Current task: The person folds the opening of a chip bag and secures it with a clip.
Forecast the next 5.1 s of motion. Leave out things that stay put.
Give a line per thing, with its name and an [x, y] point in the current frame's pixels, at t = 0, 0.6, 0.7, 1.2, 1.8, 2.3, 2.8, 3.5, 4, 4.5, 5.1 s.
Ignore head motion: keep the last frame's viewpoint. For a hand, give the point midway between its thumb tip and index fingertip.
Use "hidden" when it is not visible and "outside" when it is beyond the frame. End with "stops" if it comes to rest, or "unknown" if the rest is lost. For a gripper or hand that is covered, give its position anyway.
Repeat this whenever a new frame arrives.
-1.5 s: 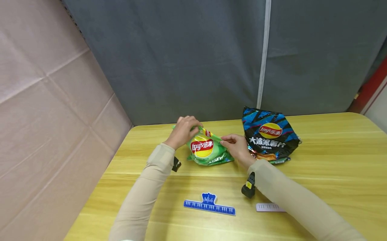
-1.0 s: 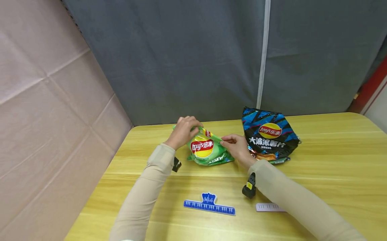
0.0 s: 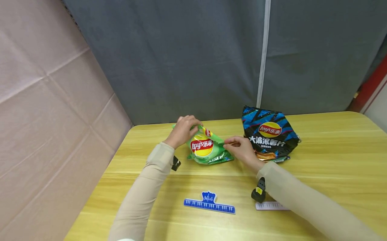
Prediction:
right hand: [225, 145] [223, 154] [223, 155] [220, 160] [216, 169] [214, 177] [213, 183] [212, 193] [211, 196] stops

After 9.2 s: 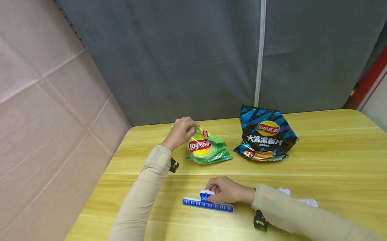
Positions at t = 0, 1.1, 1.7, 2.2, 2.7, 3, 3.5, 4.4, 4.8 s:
blue piano-key clip: [207, 203] [209, 203] [211, 198] [212, 192] [214, 184] [216, 180] [217, 171] [225, 154] [229, 147]
right hand: [207, 198] [206, 198] [210, 194] [212, 187] [218, 180] [220, 178] [223, 171] [232, 155] [236, 149]

